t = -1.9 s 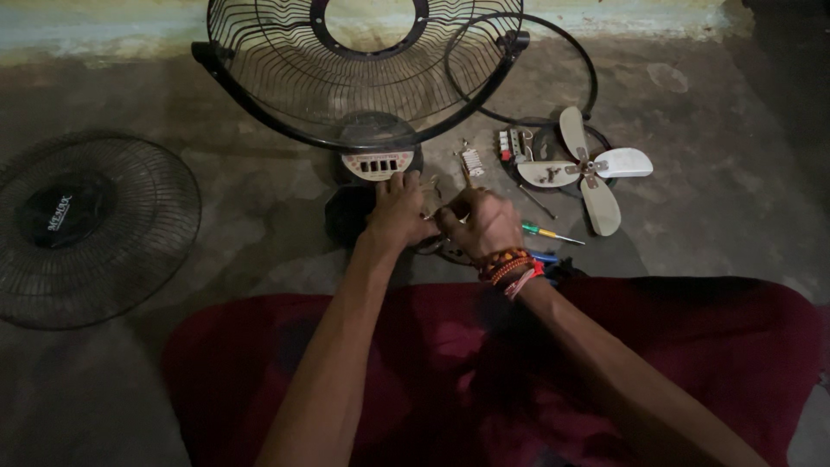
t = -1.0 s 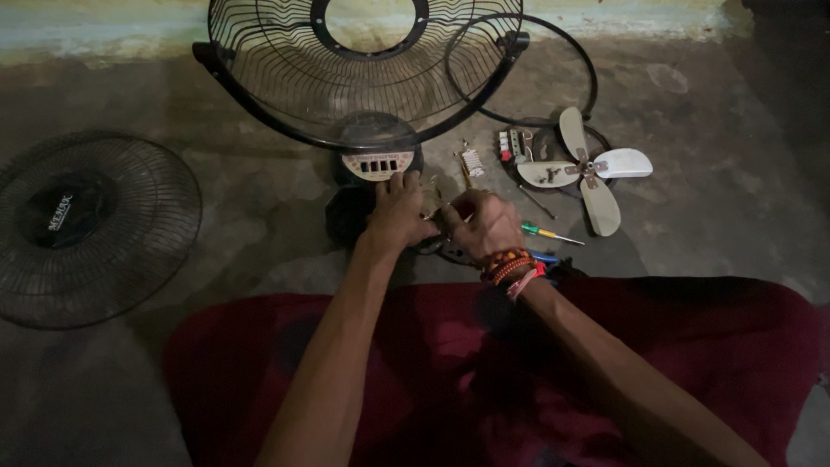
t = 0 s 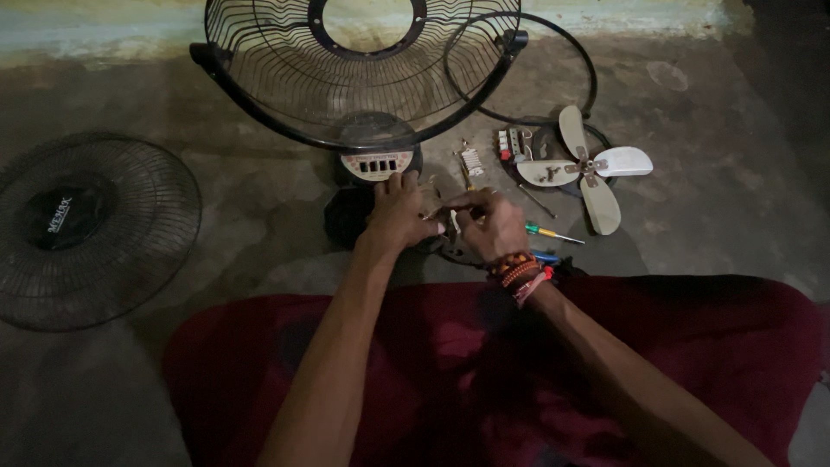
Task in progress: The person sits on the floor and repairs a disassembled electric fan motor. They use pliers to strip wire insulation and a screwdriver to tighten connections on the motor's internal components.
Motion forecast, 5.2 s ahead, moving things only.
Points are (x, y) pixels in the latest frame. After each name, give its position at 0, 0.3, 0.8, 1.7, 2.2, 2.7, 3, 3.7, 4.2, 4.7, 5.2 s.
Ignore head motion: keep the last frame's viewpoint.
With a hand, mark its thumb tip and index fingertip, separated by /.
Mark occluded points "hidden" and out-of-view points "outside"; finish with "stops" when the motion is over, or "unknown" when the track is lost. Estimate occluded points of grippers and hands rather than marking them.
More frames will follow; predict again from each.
left hand: (442, 236)/(413, 174) (438, 235)/(413, 175) (445, 233)/(412, 172) (439, 237)/(412, 175) (439, 235)/(412, 173) (438, 233)/(411, 172) (438, 235)/(413, 172) (437, 235)/(411, 173) (439, 236)/(410, 174) (441, 235)/(409, 176) (383, 186)/(391, 184)
right hand: (465, 215)/(459, 203) (450, 212)/(459, 209) (446, 216)/(456, 207) (448, 213)/(457, 209) (444, 214)/(455, 211) (446, 213)/(457, 209) (448, 214)/(457, 209) (444, 212)/(456, 207) (450, 218)/(459, 213) (450, 211)/(459, 206) (445, 209)/(451, 204)

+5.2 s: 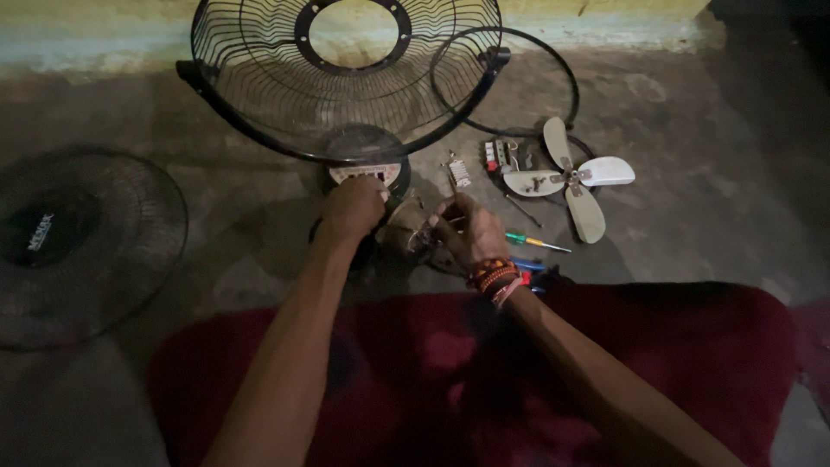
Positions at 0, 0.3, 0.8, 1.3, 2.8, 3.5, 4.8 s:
metal fan motor: (407, 228) (408, 230) (407, 227) (408, 228) (450, 238) stops
long thin metal bolt: hidden (395, 203) (377, 196) (341, 172) (472, 201) (475, 204) (477, 213)
left hand: (375, 198)/(383, 196) (385, 199)/(391, 196) (356, 184)/(358, 186) (312, 174)/(318, 161) (451, 194)/(454, 189) (454, 196)/(456, 194) (464, 199)/(461, 198)
right hand: (436, 220)/(442, 216) (434, 222)/(443, 216) (432, 222)/(438, 216) (436, 218)/(445, 210) (501, 221)/(502, 216) (505, 220)/(503, 217) (513, 214)/(496, 240)

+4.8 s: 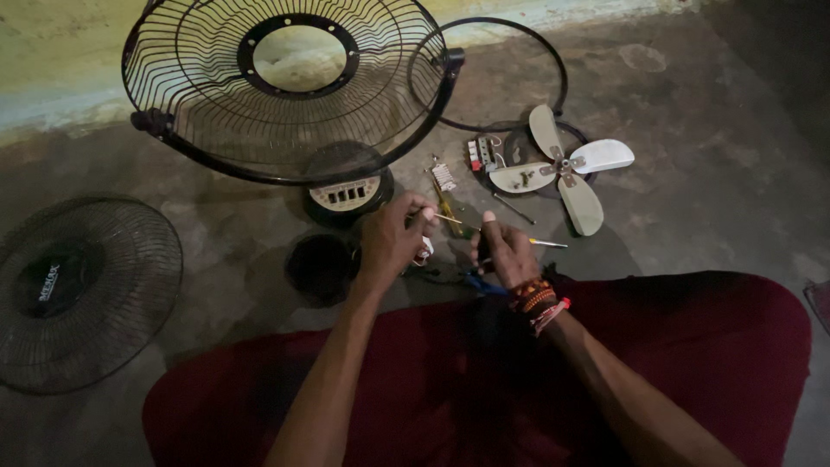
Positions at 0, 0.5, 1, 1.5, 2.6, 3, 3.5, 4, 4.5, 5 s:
blue-handled pliers: (468, 279) (468, 279) (468, 279) (468, 279) (468, 279) (468, 279) (468, 279) (468, 279) (468, 279) (447, 294)
metal fan motor: (420, 252) (420, 252) (420, 252) (420, 252) (420, 252) (420, 252) (420, 252) (420, 252) (420, 252) (368, 270)
long thin metal bolt: (450, 219) (446, 218) (444, 216) (445, 216) (445, 215) (447, 217) (488, 203) (493, 207) stops
left hand: (431, 208)/(431, 206) (425, 207)/(426, 206) (424, 207)/(426, 203) (425, 207)/(426, 203) (424, 205)/(426, 203) (424, 206)/(425, 202) (424, 204)/(423, 195) (393, 192)/(394, 183) (379, 219)/(368, 209) (374, 242)/(351, 221)
right hand: (489, 216)/(476, 244) (479, 222)/(471, 240) (489, 225)/(478, 229) (484, 217)/(473, 240) (485, 218)/(474, 240) (471, 231)/(471, 233) (516, 219)/(508, 224) (505, 227)/(507, 228) (457, 272)/(465, 246) (468, 297)/(466, 257)

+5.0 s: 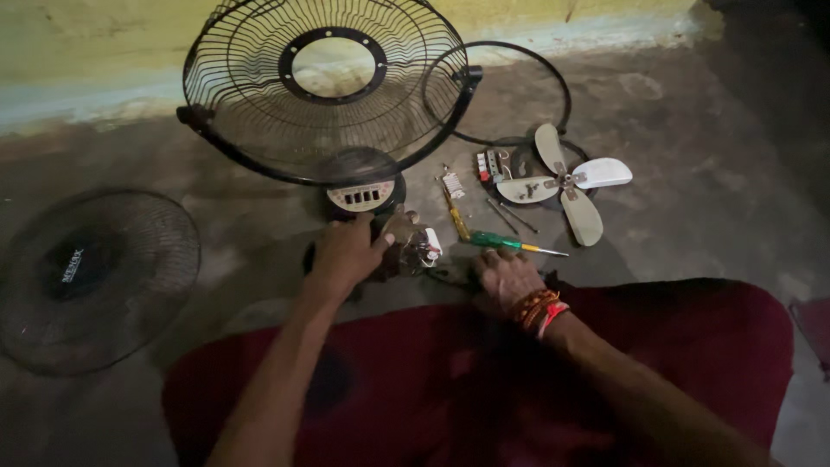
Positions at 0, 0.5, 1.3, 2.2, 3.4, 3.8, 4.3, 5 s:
blue-handled pliers: (467, 283) (474, 275) (444, 296) (435, 294) (444, 287) (452, 281) (452, 283) (461, 287)
metal fan motor: (410, 245) (384, 259) (372, 271) (370, 270) (379, 264) (382, 261) stops
left hand: (391, 239)/(370, 219) (378, 253)/(361, 248) (372, 243)/(367, 237) (403, 251)/(369, 220) (409, 244)/(369, 215) (410, 244)/(368, 216) (411, 242)/(368, 213) (411, 243)/(363, 206)
right hand: (476, 296)/(476, 259) (489, 290)/(495, 289) (476, 310)/(463, 304) (468, 311)/(457, 291) (474, 304)/(456, 283) (493, 297)/(464, 274) (482, 301)/(462, 274) (502, 292)/(475, 272)

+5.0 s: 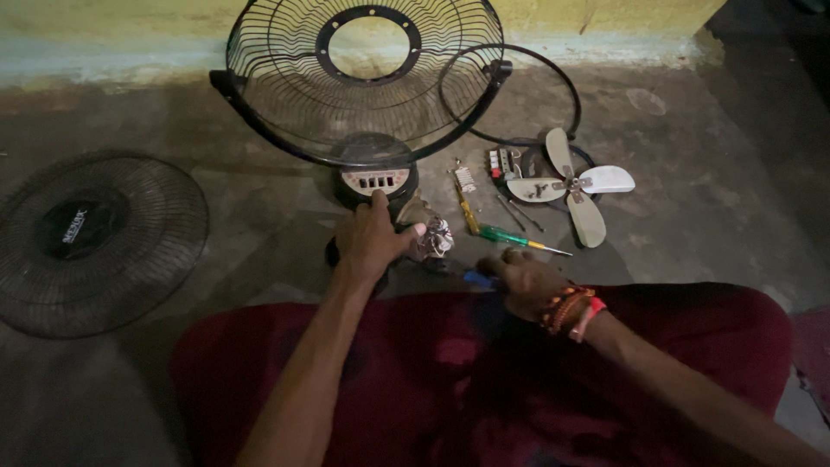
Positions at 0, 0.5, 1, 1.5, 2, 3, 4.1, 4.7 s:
blue-handled pliers: (472, 276) (504, 266) stops
right hand: (507, 286)/(482, 266) (424, 244)/(432, 235) (423, 242)/(428, 232) (422, 244)/(424, 240) (426, 248)/(435, 233) (426, 244)/(429, 239) (425, 246)/(437, 243) (430, 248)/(441, 244)

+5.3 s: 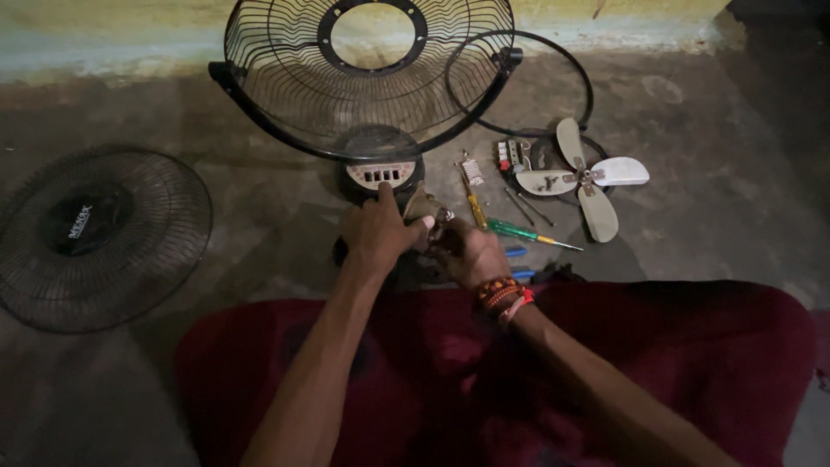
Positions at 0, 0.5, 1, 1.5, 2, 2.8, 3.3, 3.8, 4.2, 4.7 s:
metal fan motor: (427, 214) (426, 215) (426, 216) (425, 215) (427, 215) (427, 216) (424, 225) (422, 224) (427, 232) (427, 232)
long thin metal bolt: hidden hidden hidden hidden hidden hidden hidden (378, 225) (417, 217) (475, 205)
left hand: (430, 227)/(381, 186) (431, 224)/(381, 184) (431, 227)/(381, 189) (430, 225)/(380, 186) (431, 227)/(381, 189) (431, 227)/(381, 188) (418, 211)/(380, 209) (364, 218)/(358, 224) (296, 176)/(288, 178) (446, 184)/(441, 185)
right hand: (432, 246)/(442, 224) (435, 242)/(448, 241) (431, 248)/(439, 240) (431, 245)/(442, 238) (433, 238)/(441, 245) (433, 239)/(437, 248) (435, 241)/(442, 238) (432, 241)/(443, 240) (452, 235)/(455, 233) (510, 226)/(511, 218)

